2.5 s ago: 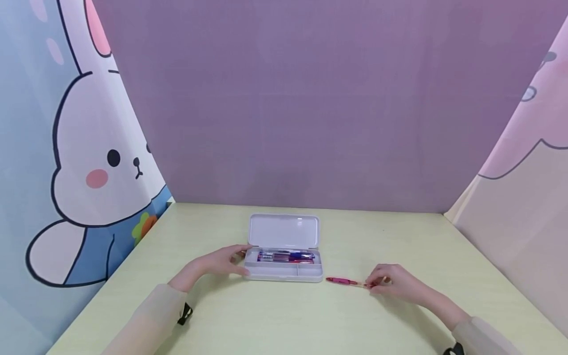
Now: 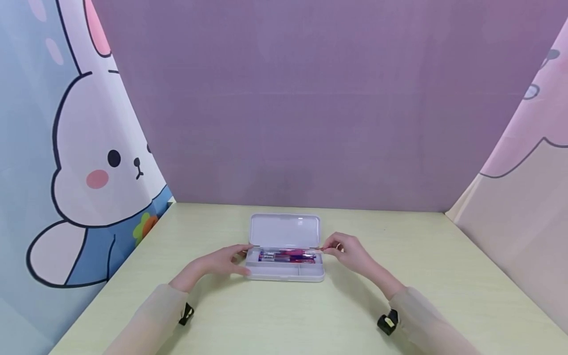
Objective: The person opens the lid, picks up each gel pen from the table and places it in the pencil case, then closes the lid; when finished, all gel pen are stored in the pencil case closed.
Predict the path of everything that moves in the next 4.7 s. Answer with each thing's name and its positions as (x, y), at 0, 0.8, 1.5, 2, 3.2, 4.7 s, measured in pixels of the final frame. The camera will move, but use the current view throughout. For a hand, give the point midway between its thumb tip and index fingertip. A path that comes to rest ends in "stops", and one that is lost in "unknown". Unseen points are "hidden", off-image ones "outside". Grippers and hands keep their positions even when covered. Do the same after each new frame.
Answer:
pink-red gel pen: (307, 249) (292, 253) stops
right hand: (323, 252) (301, 253) (300, 257) (301, 256) (311, 218) (316, 249)

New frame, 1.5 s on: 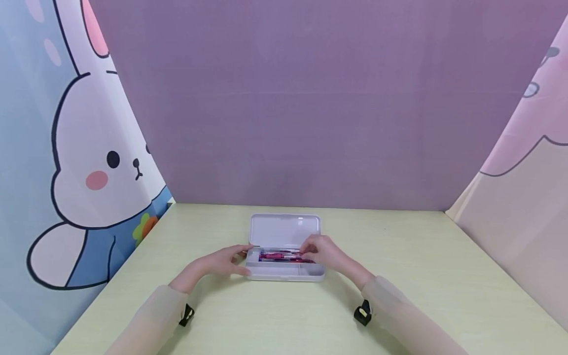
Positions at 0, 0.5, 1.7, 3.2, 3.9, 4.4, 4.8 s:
pale lavender plastic pencil case: (285, 260) (285, 260) (285, 260) (285, 261) (286, 261) (302, 259) (311, 256)
left hand: (250, 260) (250, 260) (251, 259) (251, 258) (254, 259) (272, 254) (281, 251)
right hand: (300, 256) (301, 255) (311, 217) (317, 249) (314, 258) (329, 255) (339, 252)

